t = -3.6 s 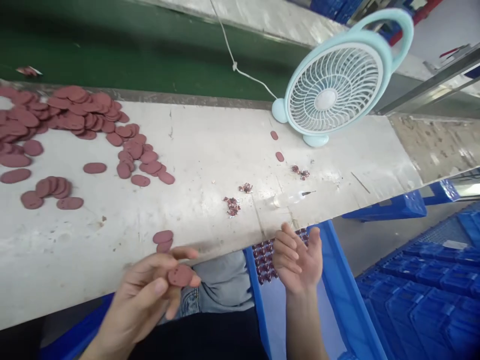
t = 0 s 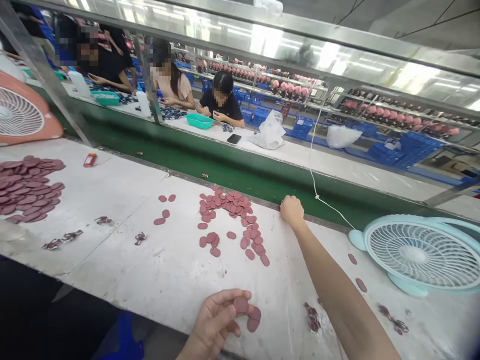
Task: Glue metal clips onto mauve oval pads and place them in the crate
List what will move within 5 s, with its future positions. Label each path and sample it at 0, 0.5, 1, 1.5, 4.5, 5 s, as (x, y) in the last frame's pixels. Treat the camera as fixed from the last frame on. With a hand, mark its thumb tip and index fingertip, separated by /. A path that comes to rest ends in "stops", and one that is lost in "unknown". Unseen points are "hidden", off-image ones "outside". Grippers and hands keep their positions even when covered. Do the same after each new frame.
mauve oval pad: (241, 305) (257, 331) (277, 356) (286, 359) hidden hidden
small metal clip: hidden (282, 328) (299, 347) (308, 347) hidden hidden
small metal clip: (205, 176) (205, 176) (205, 176) (205, 176) (278, 200) hidden
left hand: (238, 302)/(244, 293) (253, 335)/(256, 317) outside/(270, 353) outside unknown
right hand: (277, 198)/(281, 195) (281, 342)/(281, 332) (285, 359)/(281, 353) outside/(291, 357) (274, 203)/(277, 199) (225, 180)/(226, 176)

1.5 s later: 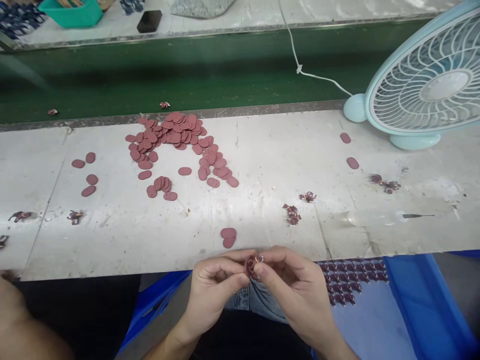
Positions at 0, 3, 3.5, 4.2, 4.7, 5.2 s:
clear plastic glue bottle: (371, 217) (371, 217) (371, 217) (371, 217) (371, 217) (375, 231)
mauve oval pad: (228, 233) hidden hidden (203, 231) (201, 244) (258, 259)
small metal clip: (164, 105) (245, 103) hidden hidden (294, 197) (294, 197)
small metal clip: (53, 112) (53, 112) (53, 112) (247, 133) (289, 180) (289, 180)
right hand: (256, 269)/(255, 264) (232, 106)/(235, 99) (144, 100)/(145, 93) (234, 132)/(231, 138) (384, 221)/(344, 212) (397, 224)/(360, 217)

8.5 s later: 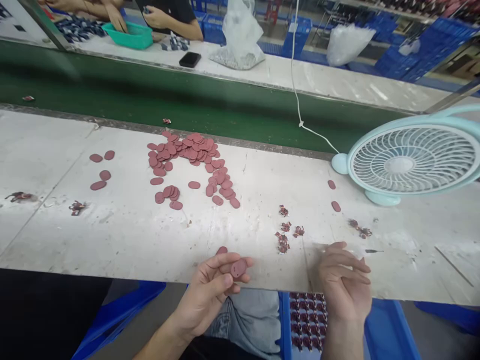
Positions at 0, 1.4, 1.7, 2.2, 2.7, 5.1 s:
mauve oval pad: (239, 268) (198, 240) (210, 260) (235, 275) (247, 277) hidden
small metal clip: (167, 121) (182, 124) (222, 253) (243, 268) (254, 272) hidden
left hand: (234, 273)/(238, 258) (195, 241)/(201, 231) (207, 264)/(211, 249) (232, 284)/(230, 278) (242, 287)/(243, 289) unknown
right hand: (347, 255)/(334, 244) (180, 127)/(185, 135) (223, 261)/(216, 256) (240, 276)/(232, 268) (253, 283)/(248, 271) (390, 331)/(353, 309)

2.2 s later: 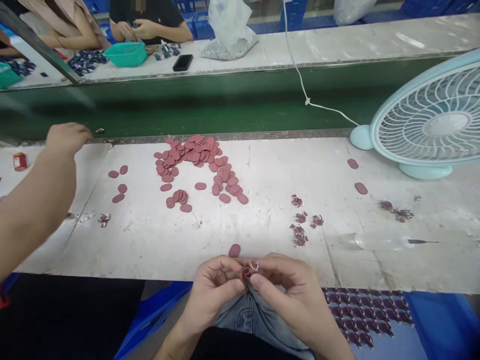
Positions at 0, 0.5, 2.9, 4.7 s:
mauve oval pad: (247, 274) (260, 276) hidden hidden
mauve oval pad: (235, 251) (235, 251) hidden (278, 289)
small metal clip: (253, 267) (266, 270) hidden hidden
left hand: (245, 283)/(242, 277) (257, 285)/(256, 289) unknown
right hand: (251, 275)/(242, 268) (265, 282)/(259, 270) (451, 334)/(396, 307) unknown

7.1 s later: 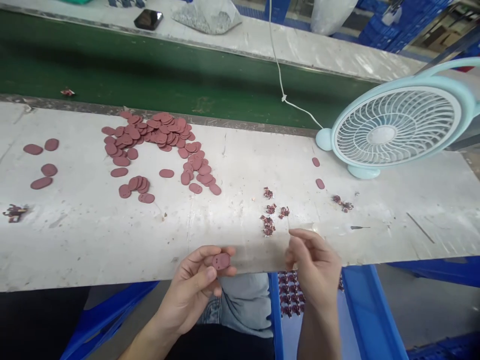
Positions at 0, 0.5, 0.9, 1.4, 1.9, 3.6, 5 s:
mauve oval pad: (221, 261) (200, 257) (186, 257) (204, 276) (216, 275) (323, 297) (339, 306)
small metal clip: (283, 212) (284, 220) (282, 219) (195, 279) (214, 274) (339, 300) (346, 308)
bunch of mauve oval pads: (199, 173) (199, 173) (199, 173) (199, 173) (199, 173) (210, 191) (214, 215)
left hand: (217, 265)/(220, 251) (195, 259)/(199, 248) (182, 260)/(189, 250) (200, 285)/(201, 271) (214, 283)/(211, 289) (221, 216)/(226, 193) unknown
right hand: (301, 237)/(299, 229) (287, 222)/(283, 215) (287, 218)/(288, 219) (206, 277)/(208, 275) (220, 275)/(218, 274) (334, 299)/(326, 289) (334, 303)/(338, 301)

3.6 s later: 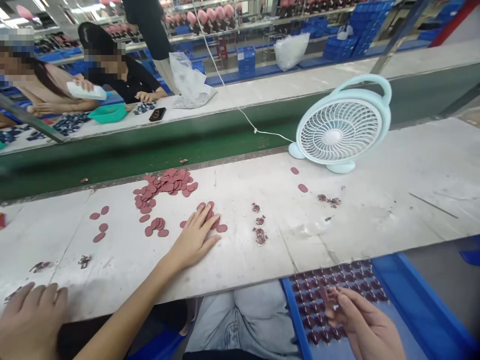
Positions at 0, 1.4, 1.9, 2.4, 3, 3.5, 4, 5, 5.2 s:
clear plastic glue bottle: (311, 228) (311, 228) (311, 228) (311, 228) (311, 228) (311, 228) (311, 228) (267, 275) (253, 273)
mauve oval pad: (327, 297) (389, 323) (377, 326) hidden hidden hidden hidden hidden hidden
mauve oval pad: hidden hidden hidden hidden (191, 260) (192, 262) (194, 267) (228, 276) (227, 275)
small metal clip: (333, 293) (393, 323) (380, 326) hidden hidden hidden hidden hidden hidden
small metal clip: (184, 161) (184, 161) (184, 161) (184, 161) (237, 149) (235, 170) (252, 216) stops
bunch of mauve oval pads: (208, 217) (214, 236) stops
right hand: (335, 296)/(331, 289) (381, 320)/(386, 317) (373, 328)/(378, 324) (377, 314)/(372, 303) (223, 154)/(226, 147) (225, 171)/(229, 167) (306, 226)/(285, 229) (251, 276)/(253, 261) (241, 268)/(247, 257)

